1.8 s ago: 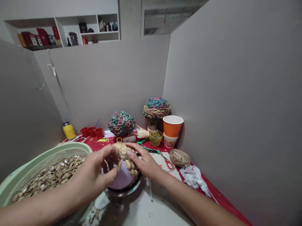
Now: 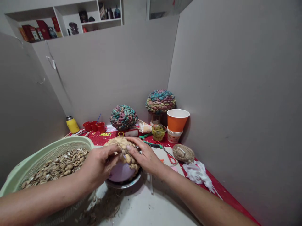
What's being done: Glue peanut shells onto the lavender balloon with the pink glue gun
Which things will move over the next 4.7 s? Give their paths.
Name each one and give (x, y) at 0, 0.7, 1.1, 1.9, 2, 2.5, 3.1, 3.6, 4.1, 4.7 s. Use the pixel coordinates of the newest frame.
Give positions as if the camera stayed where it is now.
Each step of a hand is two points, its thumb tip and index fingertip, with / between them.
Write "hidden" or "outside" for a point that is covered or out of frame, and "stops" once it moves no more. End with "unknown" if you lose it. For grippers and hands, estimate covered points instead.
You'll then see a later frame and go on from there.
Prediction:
left hand: (117, 156)/(119, 159) (117, 159)/(119, 158) (119, 156)/(124, 157) (116, 160)/(122, 158) (115, 157)/(118, 157) (121, 137)/(124, 134) (122, 142)/(125, 136) (123, 144)/(125, 137) (123, 143)/(125, 137) (123, 154)/(125, 137)
right hand: (127, 146)/(124, 140) (127, 146)/(125, 139) (128, 147)/(125, 139) (128, 148)/(124, 140) (128, 147)/(124, 140) (131, 146)/(128, 138) (126, 158)/(122, 157) (127, 159)/(124, 164) (127, 159)/(123, 161) (127, 159)/(125, 165)

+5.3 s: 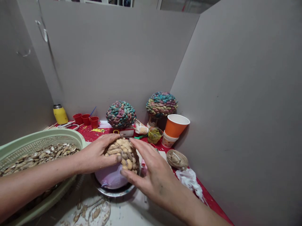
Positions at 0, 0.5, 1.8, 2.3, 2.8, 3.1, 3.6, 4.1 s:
left hand: (120, 156)/(124, 137) (120, 157)/(124, 136) (120, 159)/(123, 136) (120, 159)/(122, 136) (121, 148)/(123, 136) (120, 147)/(122, 135) (103, 210)/(111, 189) unknown
right hand: (126, 168)/(128, 142) (127, 170)/(125, 140) (129, 171)/(125, 142) (126, 163)/(126, 140) (127, 162)/(125, 140) (138, 149)/(133, 136) (219, 147)/(227, 149) (202, 177)/(189, 206)

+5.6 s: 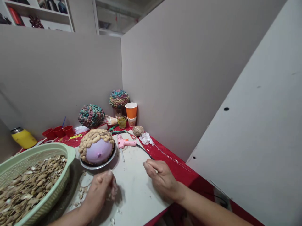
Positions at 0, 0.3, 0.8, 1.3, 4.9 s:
left hand: (111, 170)/(114, 191) (121, 191)/(127, 191) (124, 200)/(128, 193) (125, 196)/(124, 196) (88, 155)/(81, 147)
right hand: (145, 164)/(156, 175) (136, 163)/(141, 166) (126, 148)/(126, 143) (126, 143)/(124, 138) unknown

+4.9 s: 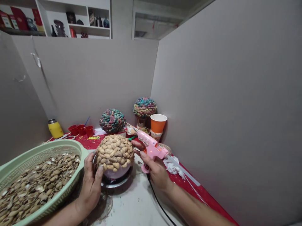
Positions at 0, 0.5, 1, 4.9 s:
left hand: (100, 165)/(95, 152) (100, 162)/(95, 149) (97, 156)/(94, 149) (49, 165)/(51, 165)

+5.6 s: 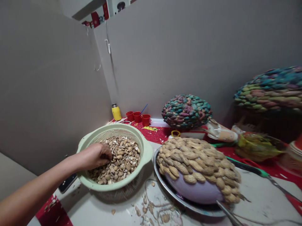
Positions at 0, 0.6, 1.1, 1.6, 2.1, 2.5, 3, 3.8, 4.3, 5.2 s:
peanut shell: hidden (113, 148) (184, 195) (181, 176) (177, 170) (179, 172) (180, 176) (179, 179) (176, 178) outside
left hand: (109, 162)/(111, 165) (114, 154)/(114, 149) (197, 207)/(181, 192) (188, 182)/(182, 177) (180, 176)/(178, 172) (176, 174)/(179, 171) (176, 182)/(180, 178) (178, 182)/(181, 173) (174, 181)/(181, 180) outside

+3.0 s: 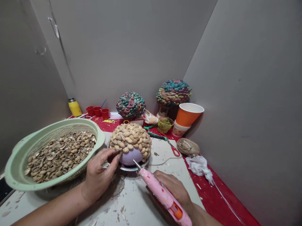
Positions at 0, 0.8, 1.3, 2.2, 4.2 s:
pink glue gun: (163, 195) (160, 193) (161, 194) hidden (171, 179)
peanut shell: (119, 152) (119, 154) (116, 154) (141, 193) (124, 165)
left hand: (118, 157)/(118, 153) (118, 157)/(119, 149) (115, 157)/(118, 154) (148, 199)/(140, 193) (129, 168)/(121, 168)
right hand: (156, 192)/(155, 195) (157, 193)/(150, 190) (159, 193)/(153, 194) unknown

